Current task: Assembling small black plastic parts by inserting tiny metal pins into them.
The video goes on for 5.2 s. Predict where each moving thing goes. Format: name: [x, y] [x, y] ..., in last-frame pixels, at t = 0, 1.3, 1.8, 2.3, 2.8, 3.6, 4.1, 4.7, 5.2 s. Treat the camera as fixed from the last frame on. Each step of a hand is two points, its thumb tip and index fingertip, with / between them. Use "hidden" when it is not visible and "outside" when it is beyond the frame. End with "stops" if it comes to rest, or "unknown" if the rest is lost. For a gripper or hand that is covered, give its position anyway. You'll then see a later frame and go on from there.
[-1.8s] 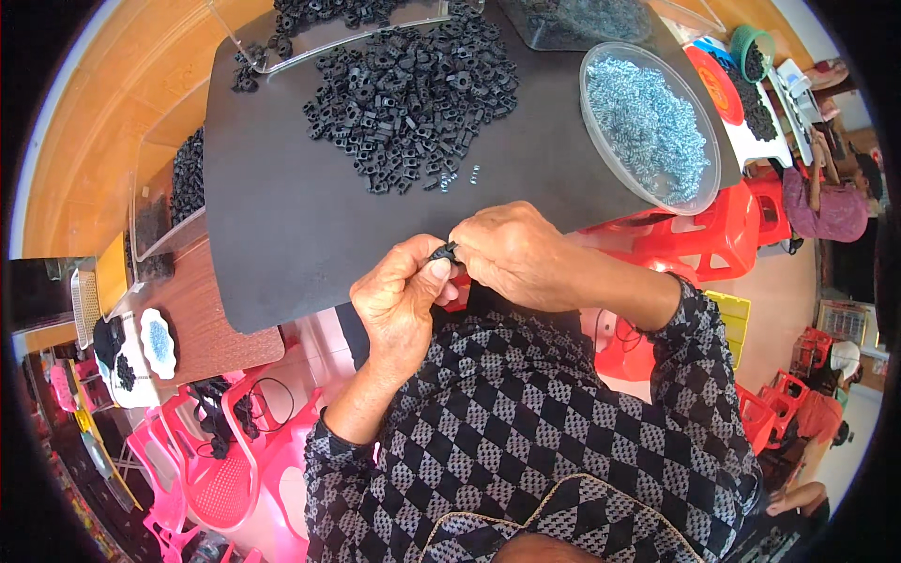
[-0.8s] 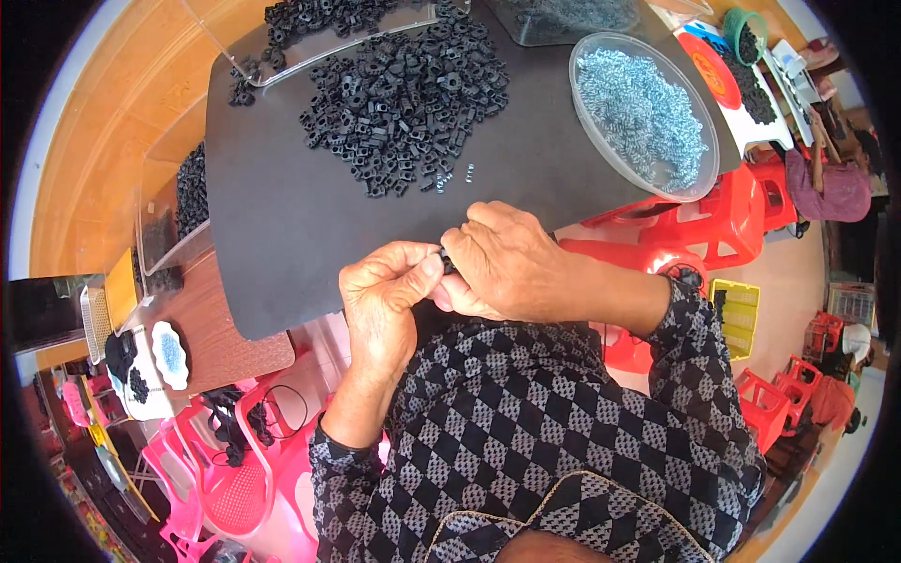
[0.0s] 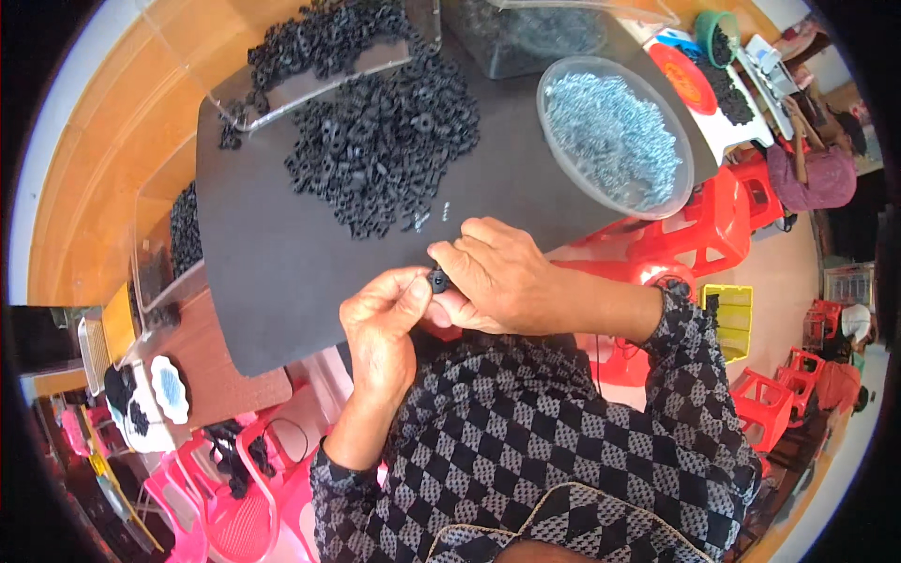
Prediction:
black plastic housing: hidden hidden hidden hidden [388, 226] [398, 267] [409, 277] [409, 286] [410, 278]
left hand: [424, 281]/[432, 273] [362, 244]/[357, 228] [390, 222]/[382, 207] [386, 213]/[393, 197] [385, 237]/[381, 225] [398, 270]/[393, 252] [399, 278]/[396, 266] [407, 290]/[406, 275] [407, 280]/[406, 269]
right hand: [445, 294]/[463, 268] outside [432, 131]/[442, 120] [409, 198]/[404, 179] [417, 244]/[409, 227] [419, 279]/[405, 257] [422, 281]/[416, 255] [475, 198]/[466, 188] [462, 219]/[460, 210]

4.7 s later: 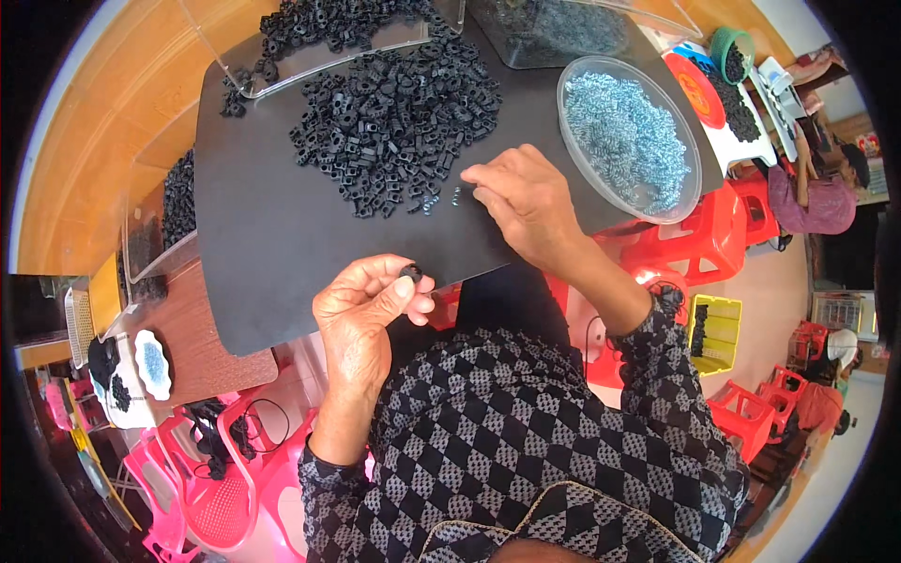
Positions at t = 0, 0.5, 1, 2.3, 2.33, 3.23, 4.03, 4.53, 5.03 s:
tiny metal spring: [456, 196] [448, 207] [428, 270] [419, 264] [419, 264] [422, 261] hidden hidden hidden
small black plastic insert: hidden hidden hidden hidden hidden [459, 187] [435, 254] [433, 257] [437, 263]
left hand: [409, 277]/[408, 262] [409, 267]/[409, 255] [414, 278]/[408, 256] [414, 271]/[414, 252] [415, 271]/[414, 252] [417, 269]/[416, 252] [422, 265]/[421, 247] [420, 271]/[420, 253] [421, 275]/[423, 259]
right hand: [483, 188]/[475, 176] [468, 208]/[468, 199] [446, 266]/[447, 261] [453, 185]/[445, 174] [454, 185]/[445, 174] [468, 188]/[469, 176] [450, 253]/[440, 242] [448, 258]/[441, 245] [452, 268]/[457, 265]

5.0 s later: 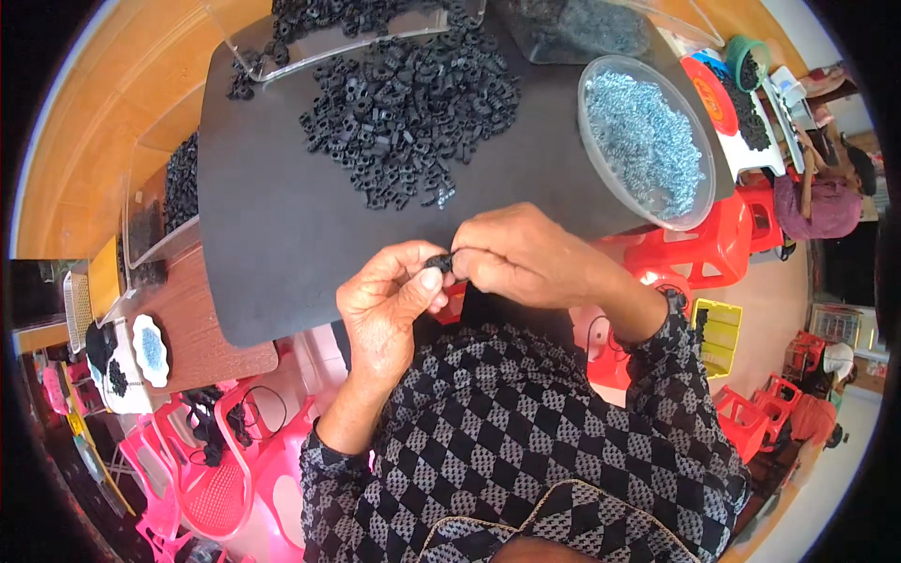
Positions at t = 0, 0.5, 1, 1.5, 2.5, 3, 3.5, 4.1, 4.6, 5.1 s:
right hand: [466, 264]/[471, 261] [456, 293]/[481, 281] [462, 282]/[472, 276] [450, 283]/[451, 243] [450, 274]/[456, 251] [449, 278]/[450, 249] [474, 273]/[461, 252] [469, 280]/[444, 232] [462, 279]/[449, 239] [467, 271]/[454, 249]

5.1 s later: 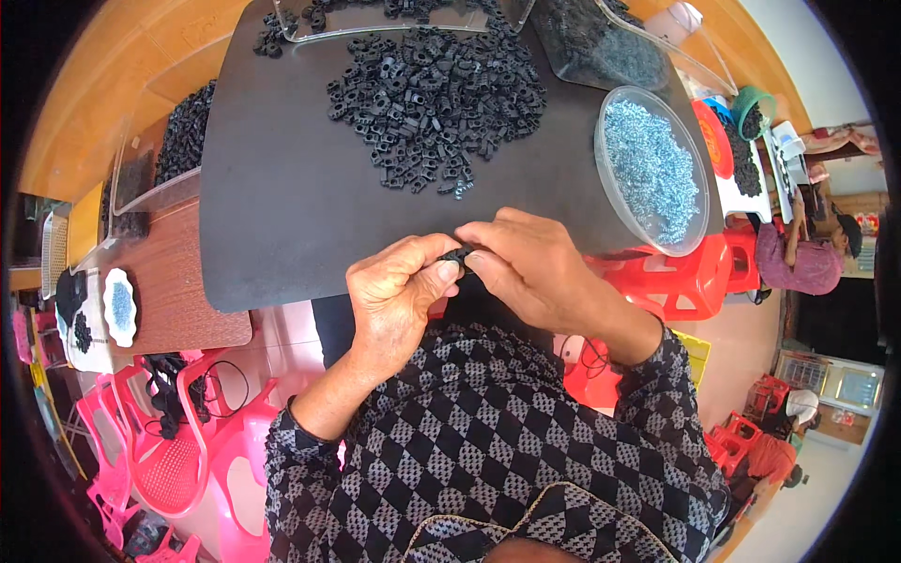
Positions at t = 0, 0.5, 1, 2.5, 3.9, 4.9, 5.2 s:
black plastic housing: [453, 256] [452, 254] [459, 245] [685, 96] hidden hidden hidden
black plastic housing: hidden hidden hidden hidden [383, 146] [399, 230] [409, 231]
left hand: [456, 263]/[458, 245] [457, 260]/[458, 247] [457, 251]/[457, 240] [385, 205]/[390, 202] [380, 166]/[373, 136] [401, 241]/[396, 224] [406, 239]/[405, 219]
right hand: [478, 262]/[471, 238] [472, 276]/[482, 258] [463, 264]/[482, 251] [649, 84]/[677, 97] [520, 168]/[519, 150] [483, 212]/[487, 197] [487, 195]/[484, 180]

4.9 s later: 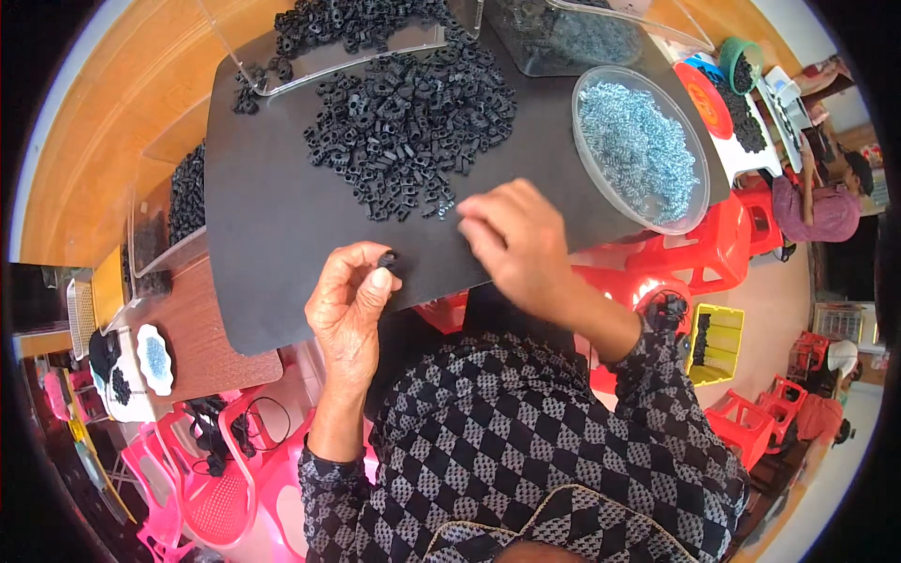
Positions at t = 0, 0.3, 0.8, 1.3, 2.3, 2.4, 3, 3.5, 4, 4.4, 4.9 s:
black plastic housing: [387, 260] [397, 259] [401, 254] [409, 247] [401, 257] [398, 257] [401, 258] [419, 267] [422, 267] [417, 269] [420, 275]
tiny metal spring: [446, 207] [446, 207] [445, 211] [439, 215] [404, 255] [402, 255] [404, 255] hidden hidden hidden hidden
small black plastic insert: hidden hidden hidden [427, 213] [427, 213] [427, 213] [430, 236] [433, 265] [435, 264] [429, 266] [431, 270]
left hand: [390, 270]/[384, 254] [395, 267]/[392, 248] [398, 262]/[396, 244] [406, 254]/[405, 233] [398, 265]/[400, 247] [394, 264]/[396, 246] [400, 262]/[399, 245] [419, 272]/[422, 255] [422, 268]/[424, 257] [420, 274]/[422, 260] [422, 279]/[424, 267]
right hand: [467, 228]/[467, 213] [471, 209]/[463, 196] [458, 215]/[458, 205] [459, 218]/[465, 208] [456, 220]/[453, 204] [455, 215]/[452, 196] [445, 236]/[451, 225] [450, 271]/[453, 257] [455, 263]/[458, 257] [443, 266]/[439, 254] [445, 275]/[448, 277]

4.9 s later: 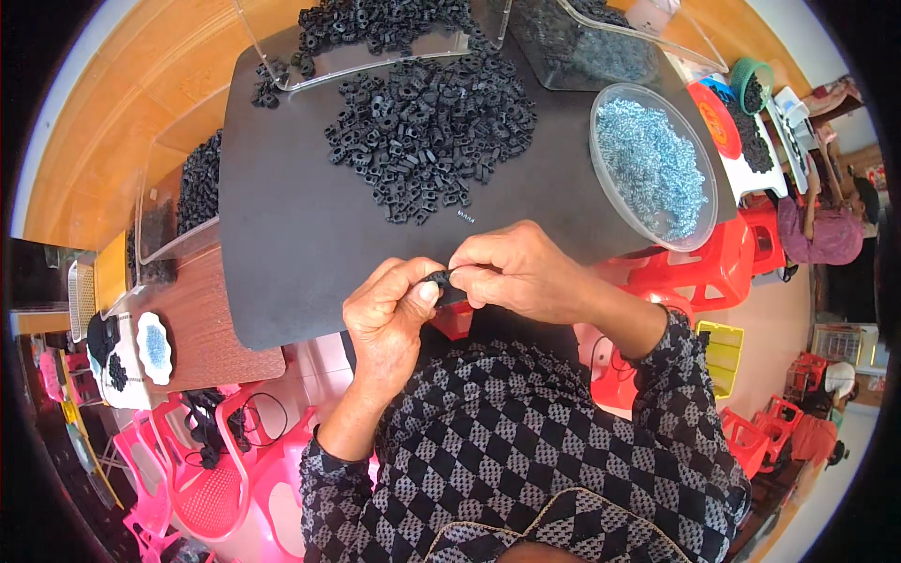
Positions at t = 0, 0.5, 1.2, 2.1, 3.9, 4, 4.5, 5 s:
small black plastic insert: [448, 274] [446, 260] [456, 246] [456, 273] [453, 288] [454, 290] [453, 289] [455, 269]
right hand: [461, 280]/[463, 282] [456, 267]/[456, 259] [468, 253]/[472, 250] [466, 275]/[473, 278] [468, 291]/[476, 286] [471, 300]/[483, 297] [464, 300]/[475, 295] [452, 298]/[464, 270]

